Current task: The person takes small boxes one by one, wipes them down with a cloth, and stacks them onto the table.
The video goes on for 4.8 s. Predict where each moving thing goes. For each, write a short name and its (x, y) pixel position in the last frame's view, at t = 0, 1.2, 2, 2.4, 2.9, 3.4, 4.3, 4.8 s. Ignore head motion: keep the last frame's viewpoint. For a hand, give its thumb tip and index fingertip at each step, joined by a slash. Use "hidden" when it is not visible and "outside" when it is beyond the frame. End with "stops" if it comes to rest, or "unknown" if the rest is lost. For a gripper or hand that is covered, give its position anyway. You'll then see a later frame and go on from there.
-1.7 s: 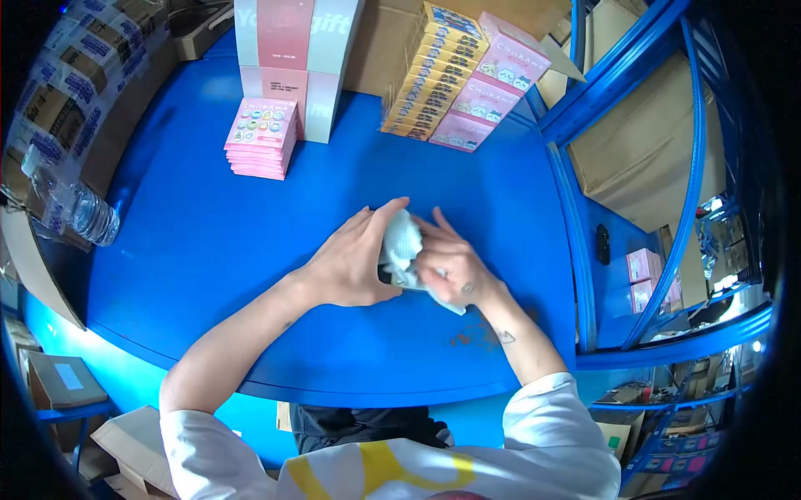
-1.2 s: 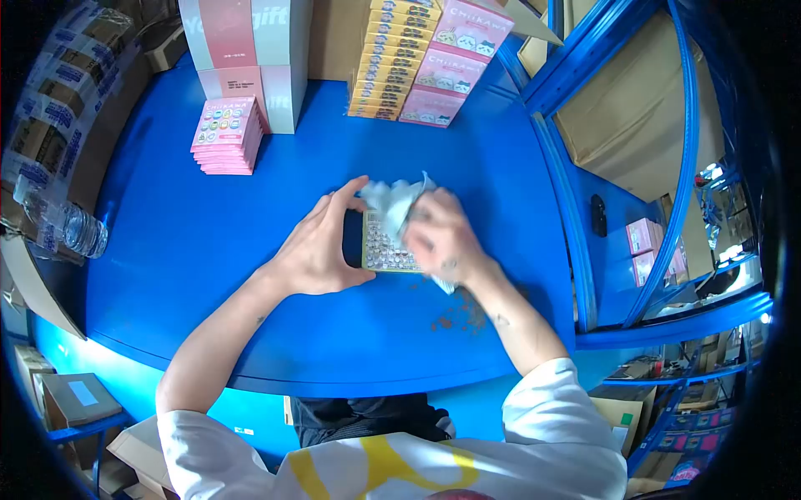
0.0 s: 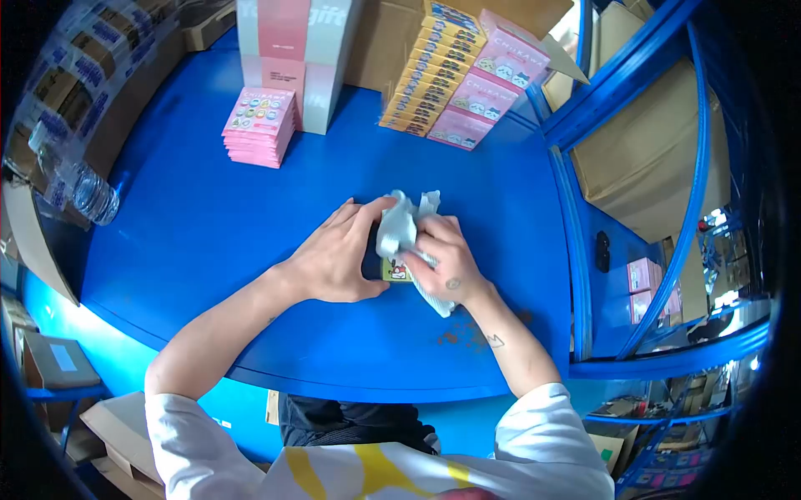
light blue cloth: (405, 235) (457, 231) (452, 228) (452, 231) (452, 226) (452, 227) (453, 231) (457, 233)
small pale green box: (398, 262) (394, 227) (341, 210) (357, 146) (354, 125) (359, 112) (363, 104) (360, 104)
left hand: (381, 282)/(391, 207) (372, 225)/(370, 197) (351, 247)/(368, 219) (378, 197)/(381, 162) (380, 165)/(370, 138) (385, 148)/(374, 121) (386, 148)/(375, 132) (451, 41)/(468, 27)
right hand: (403, 259)/(396, 244) (449, 227)/(448, 215) (449, 234)/(445, 223) (445, 230)/(441, 221) (446, 233)/(441, 223) (443, 232)/(439, 223) (448, 239)/(442, 229) (451, 231)/(443, 217)

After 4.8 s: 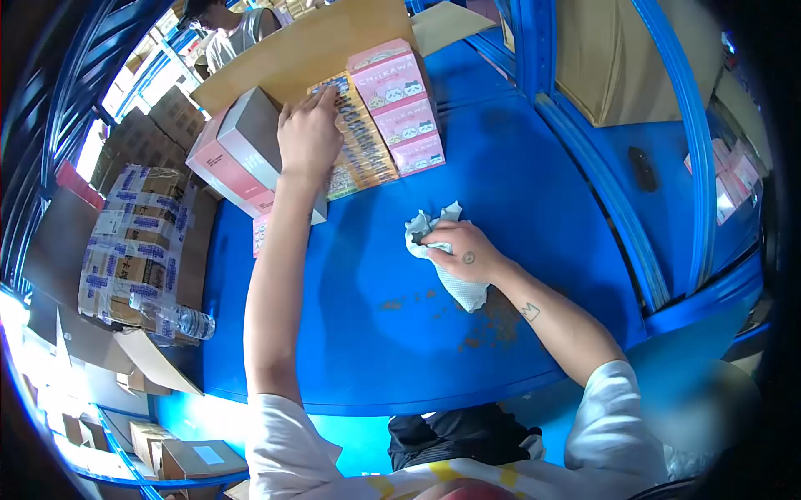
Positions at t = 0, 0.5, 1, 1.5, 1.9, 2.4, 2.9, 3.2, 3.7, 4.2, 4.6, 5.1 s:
light blue cloth: (441, 247) (449, 243) (426, 243) (398, 277) (391, 278) (416, 248) (436, 261) (389, 241) (426, 254) stops
small yellow cartoon box: (330, 91) (353, 193) (408, 285) (392, 303) (393, 284) (393, 260) (400, 262) (410, 276) (362, 260) (342, 233) (340, 199) (338, 190)
left hand: (329, 115)/(330, 95) (341, 234)/(350, 200) (390, 312)/(365, 249) (389, 310)/(367, 245) (393, 306)/(365, 241) (390, 291)/(372, 247) (393, 298)/(380, 258) (396, 303)/(388, 265) (361, 287)/(359, 263) (343, 255)/(349, 241) (340, 219)/(344, 205) (333, 216)/(339, 200)
right hand: (432, 249)/(422, 241) (435, 237)/(429, 229) (430, 227)/(420, 221) (412, 298)/(401, 294) (407, 300)/(400, 298) (422, 264)/(417, 259) (427, 241)/(410, 242) (416, 235)/(395, 246) (430, 237)/(439, 244) (433, 240)/(444, 247) stops

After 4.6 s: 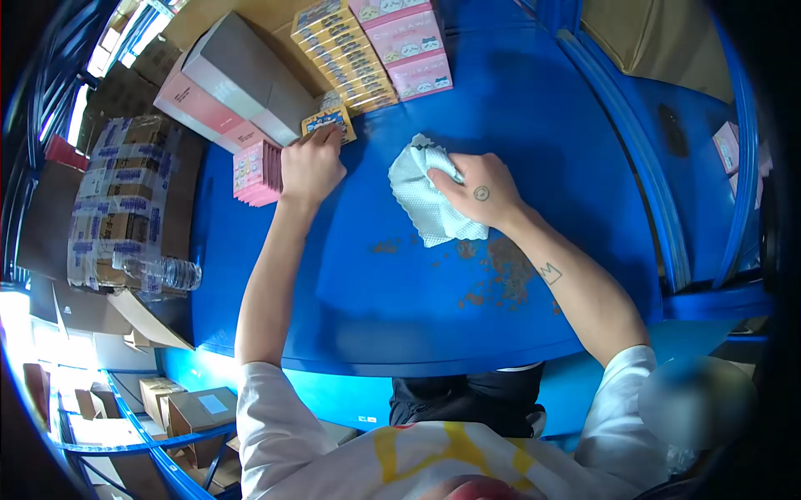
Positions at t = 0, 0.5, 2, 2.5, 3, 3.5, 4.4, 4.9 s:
light blue cloth: (428, 194) (428, 193) (428, 194) (440, 164) (399, 191) (402, 198) (431, 156) (432, 214)
small yellow cartoon box: (328, 126) (327, 117) (328, 108) stops
small yellow cartoon box: (319, 18) (319, 18) (324, 17) (389, 201) (412, 224) (399, 226) (422, 219) (400, 204)
left hand: (327, 149)/(332, 133) (320, 146)/(327, 128) (315, 41)/(317, 15) (370, 228)/(377, 212) (388, 250)/(359, 179) (389, 257)/(363, 182) (397, 258)/(389, 218) (393, 240)/(386, 202)
right hand: (435, 176)/(453, 186) (433, 173)/(450, 186) (435, 175)/(444, 181) (456, 140)/(452, 130) (409, 188)/(397, 173) (404, 214)/(400, 211) (440, 143)/(408, 148) (421, 168)/(398, 180)

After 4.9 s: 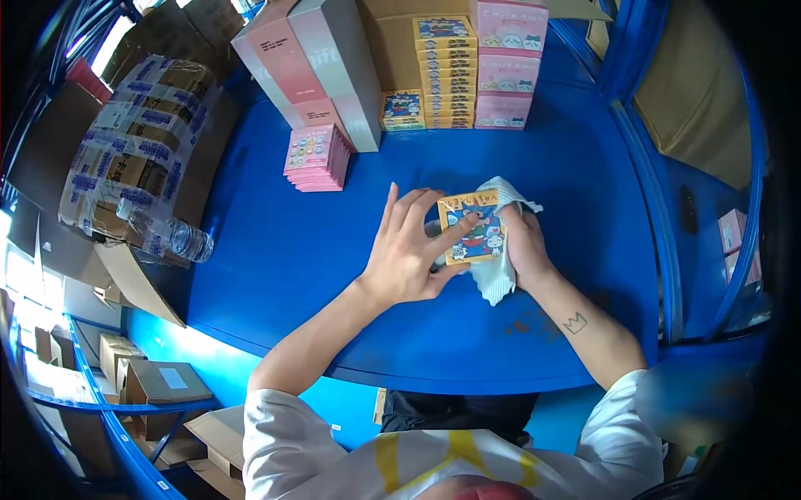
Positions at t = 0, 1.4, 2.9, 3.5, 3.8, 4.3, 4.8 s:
light blue cloth: (503, 244) (483, 253) (484, 253) (491, 262) (494, 263) (505, 199) (489, 218)
small yellow cartoon box: (472, 227) (409, 115) (402, 102) stops
small yellow cartoon box: (443, 29) (443, 29) (454, 22) (491, 217) (489, 221) (479, 233) (446, 187)
left hand: (467, 261)/(473, 223) (394, 142)/(404, 123) (432, 42)/(446, 22) (479, 252)/(495, 238) (475, 252)/(493, 238) (476, 267)/(483, 267) (431, 214)/(415, 196)
right hand: (506, 200)/(476, 205) (481, 222)/(491, 241) (481, 225)/(489, 240) (523, 182)/(484, 191) (520, 182)/(486, 191) (492, 206)/(481, 211) (491, 231)/(481, 207)

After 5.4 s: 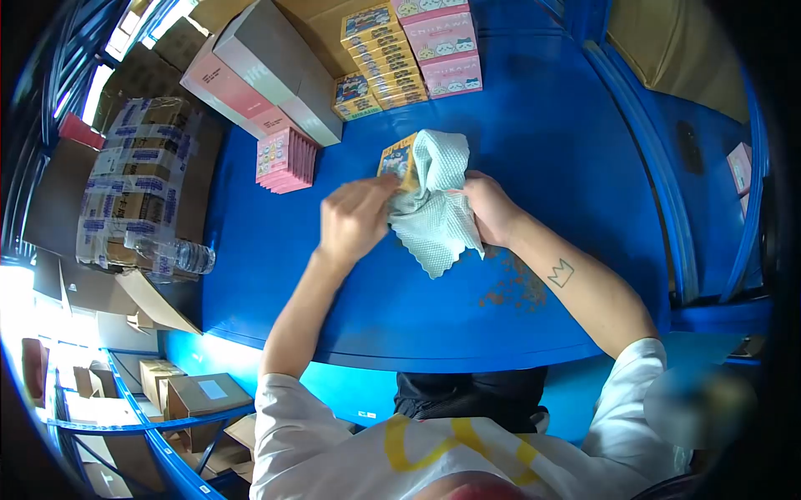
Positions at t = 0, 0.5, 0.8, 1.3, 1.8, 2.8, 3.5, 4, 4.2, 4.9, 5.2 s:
light blue cloth: (436, 206) (427, 206) (430, 208) (428, 210) (433, 206) (466, 235) (465, 239) (458, 248) (442, 161) (475, 236) (456, 234)
small yellow cartoon box: (400, 162) (367, 134) (352, 113) (352, 91) (348, 85) stops
small yellow cartoon box: (368, 22) (368, 22) (368, 22) (368, 22) (368, 22) (455, 186) (447, 196) (439, 216) (425, 212) (432, 215) (432, 181)
left hand: (387, 199)/(397, 184) (357, 171)/(365, 147) (350, 138)/(359, 112) (344, 117)/(349, 96) (343, 96)/(344, 81) (440, 218)/(460, 197) (445, 238)/(461, 217) (463, 248)/(432, 195) (450, 239)/(395, 168) (454, 252)/(426, 213) (418, 217)/(423, 200)
right hand: (446, 190)/(427, 184) (442, 187)/(423, 184) (440, 189)/(419, 192) (439, 194)/(418, 196) (442, 181)/(419, 188) (486, 137)/(440, 151) (474, 140)/(440, 173) (451, 160)/(432, 181) (433, 185)/(412, 182) (457, 163)/(418, 176) (471, 151)/(437, 162)

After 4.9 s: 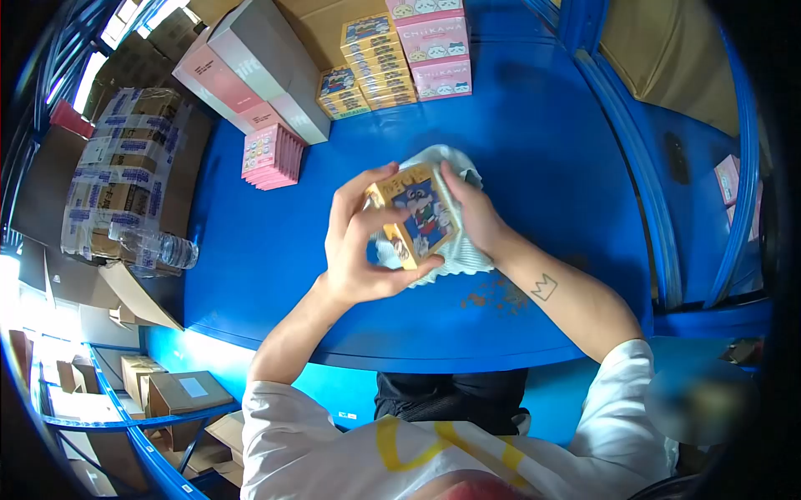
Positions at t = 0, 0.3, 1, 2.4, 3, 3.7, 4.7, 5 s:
light blue cloth: (458, 237) (440, 235) (457, 227) (433, 221) (428, 222) (421, 202) (442, 253) (380, 212)
small yellow cartoon box: (417, 215) (419, 182) (424, 182) (336, 84) (336, 74) stops
small yellow cartoon box: (368, 32) (368, 32) (368, 32) (368, 32) (368, 32) (364, 45) (415, 203) (433, 210)
left hand: (437, 252)/(411, 213) (402, 217)/(408, 200) (407, 226)/(407, 206) (330, 109)/(335, 90) (329, 81)/(328, 65) (357, 84)/(361, 63) (394, 228)/(414, 204) (417, 241)/(438, 221)
right hand: (443, 165)/(404, 177) (458, 154)/(423, 163) (447, 158)/(440, 170) (429, 172)/(442, 199) (438, 164)/(424, 188) (474, 133)/(427, 148) (432, 153)/(411, 173) (445, 159)/(408, 178)

